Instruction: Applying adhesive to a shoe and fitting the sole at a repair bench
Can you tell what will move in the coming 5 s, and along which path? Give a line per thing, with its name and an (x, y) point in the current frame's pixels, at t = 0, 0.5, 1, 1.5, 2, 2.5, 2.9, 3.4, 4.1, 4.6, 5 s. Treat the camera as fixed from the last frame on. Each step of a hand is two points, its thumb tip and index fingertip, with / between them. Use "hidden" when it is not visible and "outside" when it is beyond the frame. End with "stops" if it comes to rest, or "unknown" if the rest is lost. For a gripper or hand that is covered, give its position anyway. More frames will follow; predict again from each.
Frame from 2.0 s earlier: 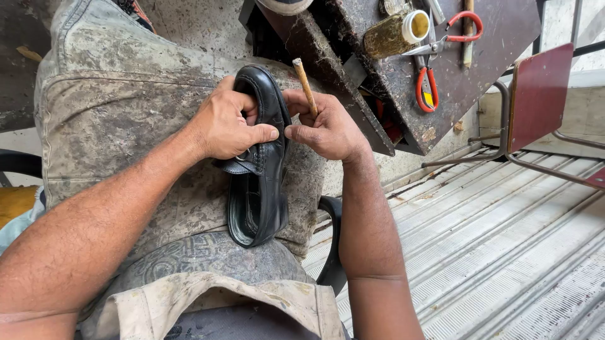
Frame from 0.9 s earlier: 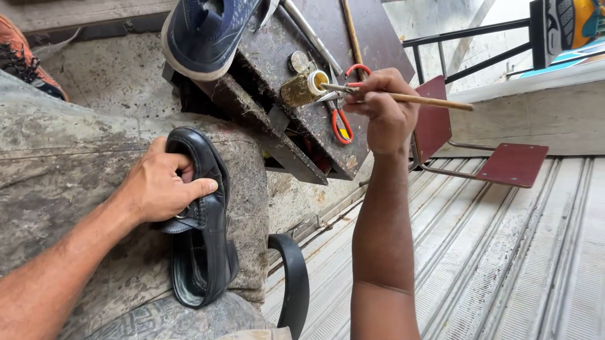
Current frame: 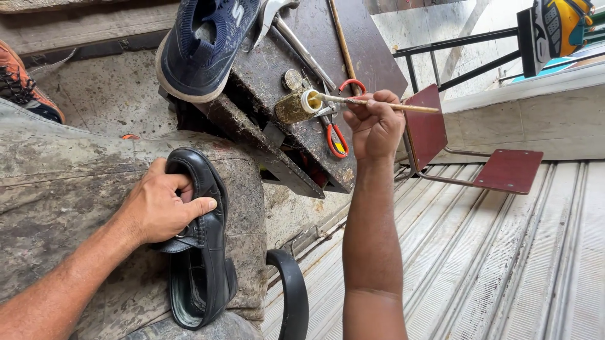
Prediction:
right hand: (370, 102)/(378, 96) (396, 154)/(387, 149) (265, 210)/(275, 207) (248, 205)/(254, 208) (242, 205)/(245, 213) (245, 208)/(248, 215) (242, 201)/(245, 205) (238, 185)/(241, 189) (225, 161)/(224, 165) (251, 197)/(262, 202) (242, 184)/(253, 190)

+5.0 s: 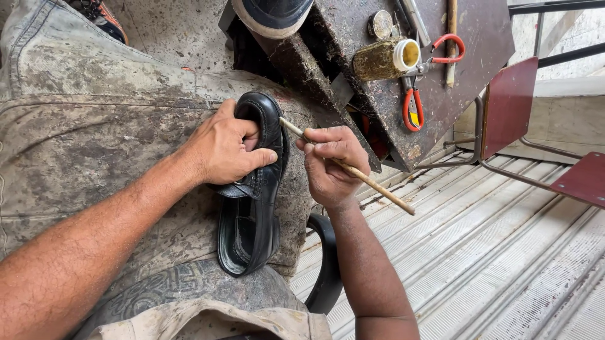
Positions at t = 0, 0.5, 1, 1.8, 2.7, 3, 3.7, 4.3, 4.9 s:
right hand: (305, 145)/(316, 153) (316, 139)/(319, 141) (432, 84)/(427, 80) (481, 57)/(499, 47) (351, 176)/(363, 172) (321, 164)/(332, 163) (303, 156)/(304, 167) (313, 169)/(317, 176) (303, 175)/(305, 184)

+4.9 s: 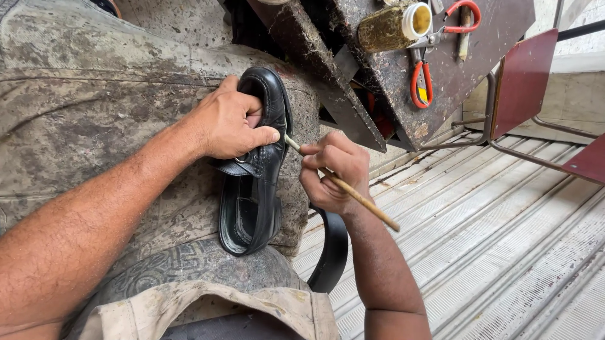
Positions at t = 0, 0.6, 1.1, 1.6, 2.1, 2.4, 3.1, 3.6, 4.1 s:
left hand: (272, 137)/(246, 136) (273, 138)/(246, 137) (275, 138)/(245, 136) (276, 138)/(246, 136) (276, 137)/(245, 135) (276, 137)/(247, 136) (274, 135)/(245, 133) (274, 134)/(243, 133) (263, 131)/(230, 125)
right hand: (304, 157)/(307, 166) (326, 141)/(339, 143) (314, 141)/(327, 148) (307, 136)/(317, 145) (315, 136)/(326, 143) (310, 123)/(321, 129) (299, 88)/(309, 96) (299, 143)/(307, 148) (392, 188)/(397, 178)

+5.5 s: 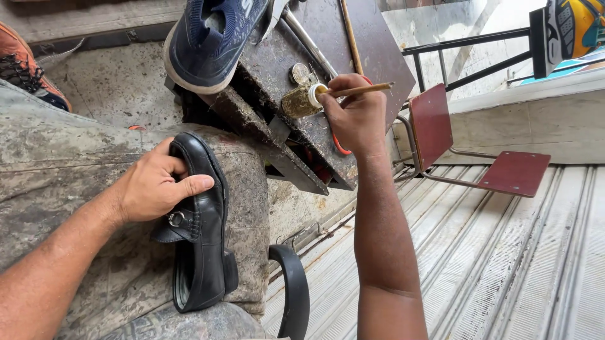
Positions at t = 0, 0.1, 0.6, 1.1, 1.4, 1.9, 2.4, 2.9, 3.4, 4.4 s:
left hand: (207, 182)/(185, 193) (205, 179)/(182, 189) (219, 181)/(189, 193) (220, 185)/(194, 196) (221, 185)/(193, 197) (222, 187)/(195, 200) (217, 186)/(191, 199) (220, 190)/(192, 202) stops
right hand: (323, 95)/(328, 85) (335, 91)/(341, 85) (373, 96)/(371, 106) (306, 193)/(318, 188) (264, 190)/(275, 190) (252, 179)/(261, 179) (243, 188)/(245, 194) (265, 199)/(270, 202) (256, 186)/(263, 188) (260, 202)/(266, 206)

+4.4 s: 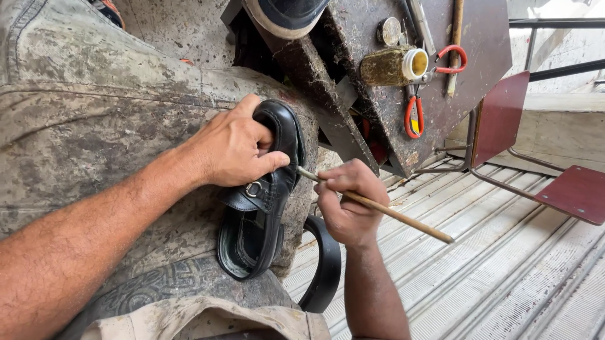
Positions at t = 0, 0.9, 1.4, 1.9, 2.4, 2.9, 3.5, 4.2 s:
left hand: (282, 158)/(252, 167) (282, 157)/(250, 164) (280, 156)/(251, 166) (279, 156)/(249, 162) (287, 167)/(259, 167) (278, 162)/(255, 162) (288, 175)/(260, 147) (290, 175)/(258, 159)
right hand: (322, 180)/(329, 186) (324, 172)/(334, 176) (318, 140)/(325, 148) (311, 177)/(313, 187) (349, 194)/(358, 200) (312, 199)/(315, 211) (472, 82)/(470, 80) (480, 83)/(495, 77)

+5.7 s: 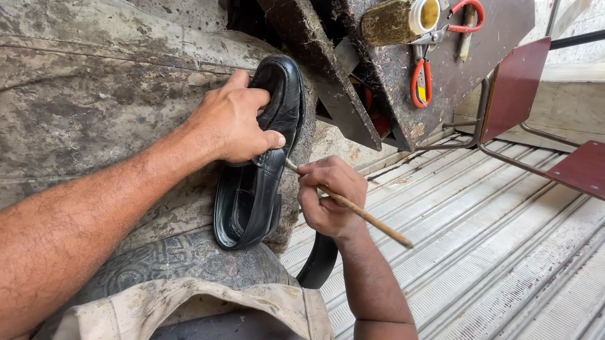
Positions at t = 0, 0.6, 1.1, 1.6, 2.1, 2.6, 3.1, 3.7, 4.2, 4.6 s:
left hand: (281, 142)/(261, 126) (280, 141)/(257, 126) (281, 141)/(255, 126) (280, 141)/(254, 127) (285, 140)/(256, 120) (267, 139)/(234, 119) (265, 141)/(245, 122) (267, 142)/(247, 125) (277, 143)/(256, 128) (278, 142)/(263, 125)
right hand: (303, 178)/(302, 187) (304, 162)/(302, 171) (303, 183)/(301, 189) (307, 148)/(311, 155) (298, 192)/(300, 200) (339, 178)/(347, 192) (360, 160)/(339, 167) (312, 162)/(314, 176) (316, 152)/(308, 163) (315, 155)/(309, 167)

